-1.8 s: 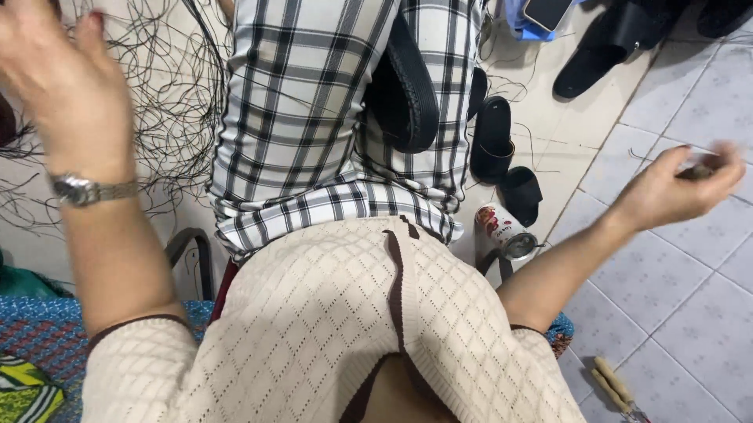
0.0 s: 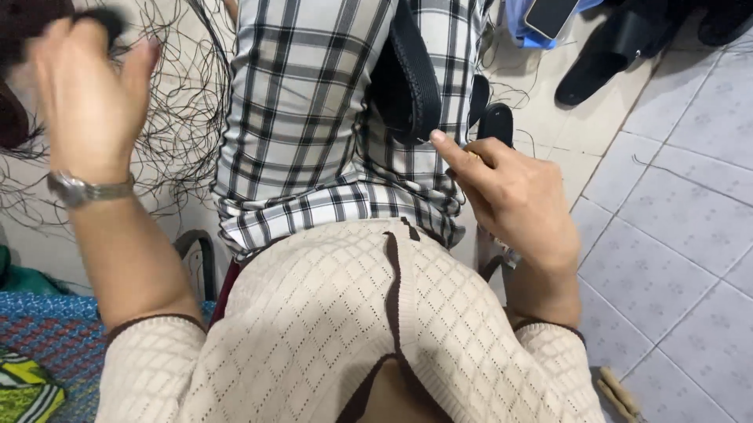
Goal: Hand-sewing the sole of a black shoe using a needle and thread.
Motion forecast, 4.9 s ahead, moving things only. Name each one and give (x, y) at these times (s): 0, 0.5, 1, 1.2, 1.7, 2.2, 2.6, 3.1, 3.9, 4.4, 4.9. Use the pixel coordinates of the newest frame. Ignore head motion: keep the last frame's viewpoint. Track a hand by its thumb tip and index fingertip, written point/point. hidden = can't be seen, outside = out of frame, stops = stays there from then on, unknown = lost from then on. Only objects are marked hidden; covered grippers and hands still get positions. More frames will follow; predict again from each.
wooden-handled sewing awl: (466, 154) (473, 162) (433, 132) (445, 142) (466, 167) (481, 179) (488, 169) (478, 165) (460, 158) (455, 167) (462, 158)
black sewing thread: hidden hidden hidden (398, 140) (413, 150) (431, 165) (435, 163) (326, 95) (409, 153) (410, 142) hidden
left hand: (155, 30)/(135, 45) (428, 145)/(381, 112) (422, 142)/(379, 100) (384, 180)/(383, 169) (398, 165)/(402, 148) (402, 155)/(404, 126) (401, 147)/(399, 133) (258, 71)/(226, 52) (396, 151)/(359, 160) (398, 128)/(367, 148) (128, 26)/(88, 64)
right hand: (461, 165)/(440, 136) (479, 177)/(439, 130) (441, 148)/(433, 130) (451, 166)/(451, 159) (467, 185)/(445, 157) (436, 183)/(444, 178) (452, 180)/(455, 182) (537, 155)/(544, 153) (421, 148)/(427, 146) (415, 151)/(417, 163) (462, 166)/(439, 140)

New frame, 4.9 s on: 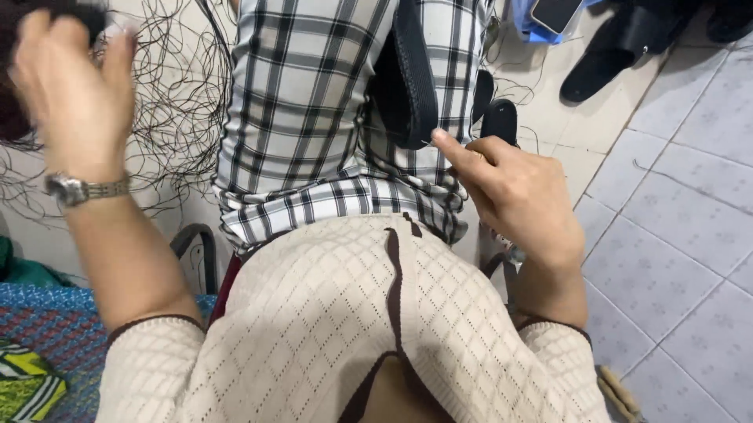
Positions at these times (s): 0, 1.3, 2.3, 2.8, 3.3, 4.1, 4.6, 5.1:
wooden-handled sewing awl: (464, 153) (442, 152) (478, 185) (484, 182) (709, 148) (455, 123) (453, 225) (475, 145)
black sewing thread: hidden (388, 145) (430, 165) (425, 164) hidden hidden hidden hidden
left hand: (128, 17)/(88, 55) (388, 168)/(367, 150) (399, 149)/(403, 122) (390, 150)/(388, 146) (135, 32)/(115, 37) (395, 154)/(379, 141) (414, 164)/(371, 165) (312, 100)/(198, 38)
right hand: (463, 161)/(441, 134) (440, 151)/(447, 151) (434, 188)/(437, 186) (451, 179)/(440, 170) (700, 118)/(711, 133) (414, 109)/(434, 95) (426, 220)/(421, 214) (473, 151)/(439, 127)

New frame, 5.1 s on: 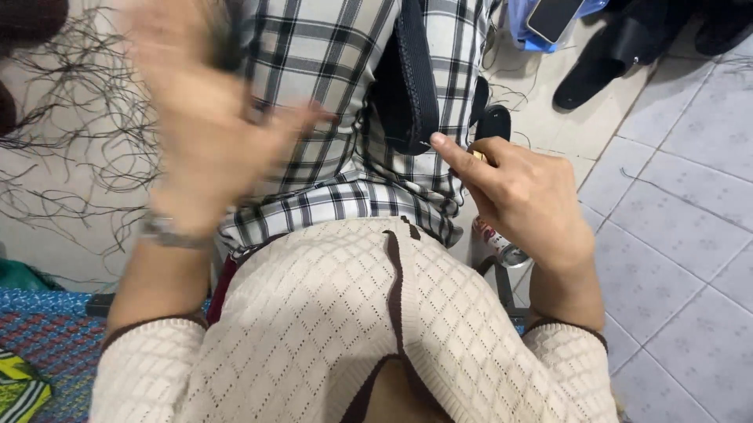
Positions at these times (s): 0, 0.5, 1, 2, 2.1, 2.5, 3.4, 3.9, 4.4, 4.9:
wooden-handled sewing awl: (473, 154) (462, 148) (430, 170) (476, 187) (471, 185) (459, 164) (434, 117) (449, 166) (462, 165) (466, 166)
black sewing thread: hidden hidden (388, 162) (427, 176) (422, 176) (388, 176) (396, 156) (401, 145) hidden hidden
left hand: (312, 106)/(198, 43) (433, 155)/(377, 123) (382, 180)/(369, 171) (401, 161)/(399, 128) (401, 161)/(394, 133) (380, 163)/(378, 160) (389, 162)/(365, 153) (386, 114)/(367, 131) (168, 83)/(158, 63) (430, 158)/(374, 138)
right hand: (471, 160)/(438, 136) (468, 157)/(433, 134) (440, 177)/(431, 164) (431, 194)/(434, 194) (441, 188)/(443, 189) (394, 178)/(389, 175) (405, 104)/(430, 67) (407, 156)/(413, 169) (451, 185)/(425, 166) (468, 179)/(431, 141)

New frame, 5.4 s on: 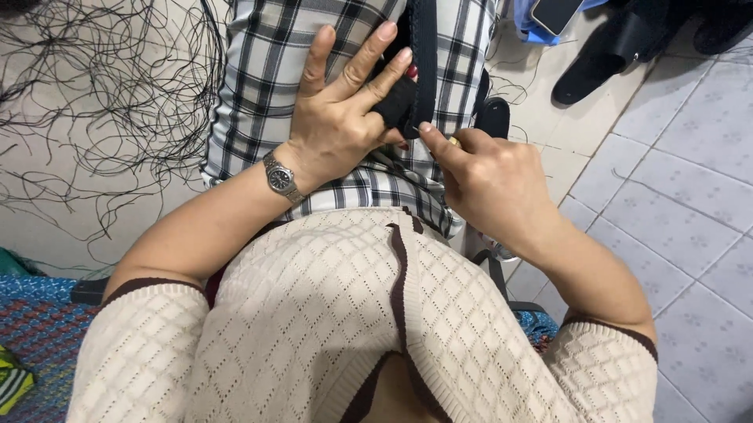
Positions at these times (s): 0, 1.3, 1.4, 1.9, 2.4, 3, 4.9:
wooden-handled sewing awl: (453, 142) (477, 158) (504, 185) (481, 181) (495, 180) (504, 170) hidden
black sewing thread: hidden (420, 149) (450, 165) (436, 164) (440, 166) (447, 162) (399, 165)
left hand: (425, 144)/(374, 116) (402, 171)/(396, 164) (399, 163)/(403, 146) (407, 141)/(404, 118) (409, 144)/(407, 111) (403, 146)/(401, 136) (380, 126)/(399, 140)
right hand: (456, 156)/(424, 127) (488, 180)/(458, 152) (510, 204)/(474, 160) (437, 187)/(447, 173) (448, 185)/(452, 184) (468, 171)/(473, 182) (397, 213)/(388, 210)

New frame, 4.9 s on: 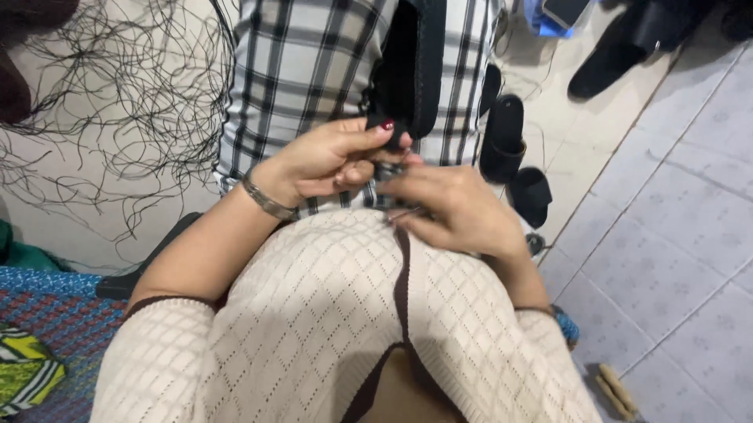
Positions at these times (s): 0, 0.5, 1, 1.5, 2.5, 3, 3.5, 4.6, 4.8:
black slide sandal: (414, 59) (414, 59) (421, 62) (419, 65) (419, 65) (432, 64) (425, 56) (415, 62) (414, 63)
wooden-handled sewing awl: hidden (468, 149) (440, 136) (439, 139) (447, 148) (477, 168) (448, 150) (449, 145) (438, 141)
left hand: (379, 128)/(399, 141) (380, 143)/(327, 141) (429, 129)/(406, 98) (398, 157)/(367, 161) (376, 172)/(354, 180) (409, 143)/(406, 85) (434, 182)/(387, 139) (383, 148)/(366, 158) (390, 178)/(359, 182)
right hand: (395, 211)/(386, 208) (463, 156)/(431, 130) (449, 148)/(433, 130) (449, 153)/(441, 125) (456, 165)/(443, 146) (489, 183)/(448, 143) (469, 172)/(450, 145) (442, 155)/(411, 118) (442, 159)/(435, 132)

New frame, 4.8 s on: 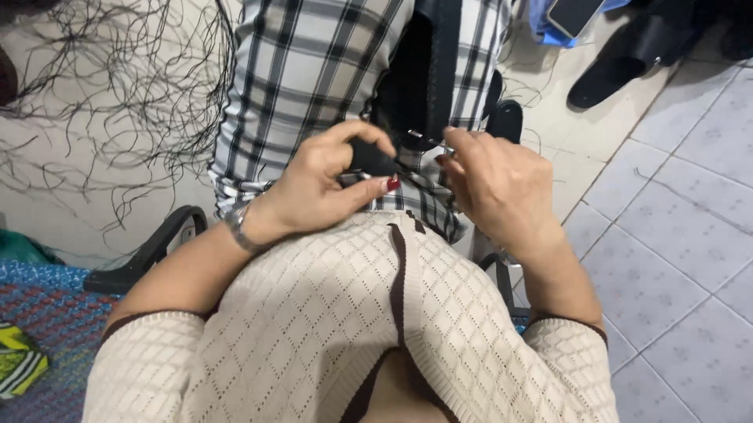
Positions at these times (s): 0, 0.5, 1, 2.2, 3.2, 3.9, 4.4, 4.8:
wooden-handled sewing awl: (442, 146) (436, 145) (435, 143) (466, 160) (426, 147) (475, 161) (490, 168) (552, 162)
black sewing thread: (398, 157) (398, 160) (396, 160) (405, 150) (393, 138) (421, 148) (453, 159) (491, 153)
left hand: (392, 182)/(361, 185) (391, 178)/(377, 176) (384, 189)/(390, 175) (390, 164)/(393, 145) (388, 145)/(387, 124) (398, 164)/(405, 145) (419, 150)/(401, 144) (434, 176)/(393, 152)
right hand: (445, 164)/(440, 136) (451, 156)/(448, 145) (450, 156)/(445, 146) (480, 158)/(437, 138) (438, 153)/(432, 145) (471, 173)/(453, 151) (445, 174)/(452, 178) (532, 155)/(538, 161)

